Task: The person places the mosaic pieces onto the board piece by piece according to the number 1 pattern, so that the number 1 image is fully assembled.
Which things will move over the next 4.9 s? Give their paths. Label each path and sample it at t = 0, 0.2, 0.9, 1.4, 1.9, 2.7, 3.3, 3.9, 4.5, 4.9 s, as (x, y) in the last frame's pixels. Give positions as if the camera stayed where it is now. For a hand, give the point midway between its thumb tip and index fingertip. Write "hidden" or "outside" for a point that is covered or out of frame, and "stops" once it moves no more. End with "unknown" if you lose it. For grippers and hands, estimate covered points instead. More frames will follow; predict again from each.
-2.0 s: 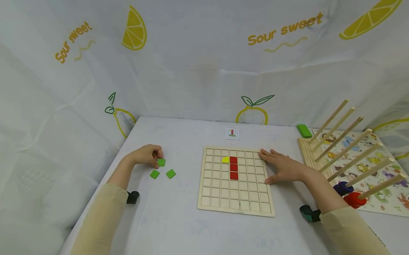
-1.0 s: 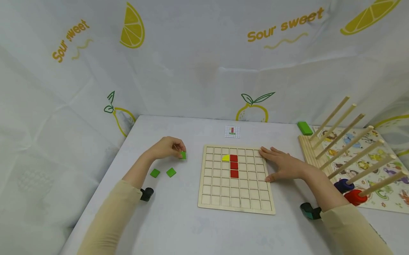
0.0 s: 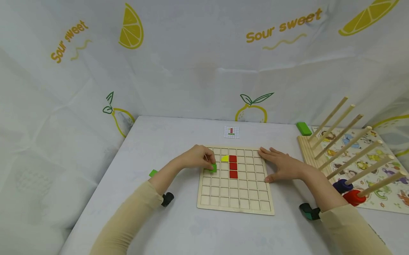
green square mosaic tile: (213, 168) (217, 173) (224, 181) stops
left hand: (218, 168) (223, 172) (230, 180) (230, 182) (229, 182) (219, 168) (182, 164) (176, 174) stops

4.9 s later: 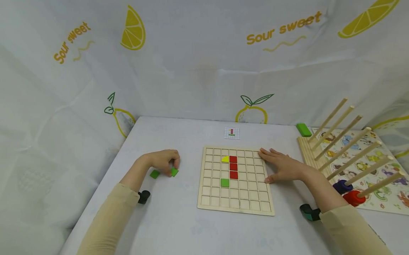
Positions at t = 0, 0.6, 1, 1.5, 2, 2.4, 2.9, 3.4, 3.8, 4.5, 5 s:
green square mosaic tile: (174, 171) (182, 169) (205, 178) (232, 181) stops
left hand: (177, 173) (189, 170) (212, 180) (238, 181) (242, 185) (241, 186) (235, 175) (194, 156) (170, 160) (160, 173) (159, 175)

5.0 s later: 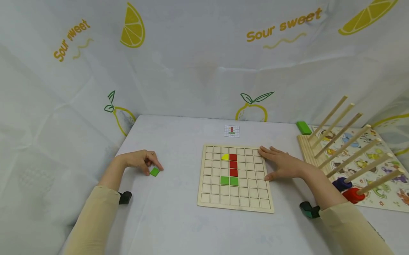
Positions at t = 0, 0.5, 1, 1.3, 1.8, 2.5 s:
green square mosaic tile: (155, 171) (158, 173) (158, 170) (164, 169) (209, 168) (244, 179)
left hand: (159, 173) (159, 174) (158, 170) (168, 168) (214, 168) (251, 177)

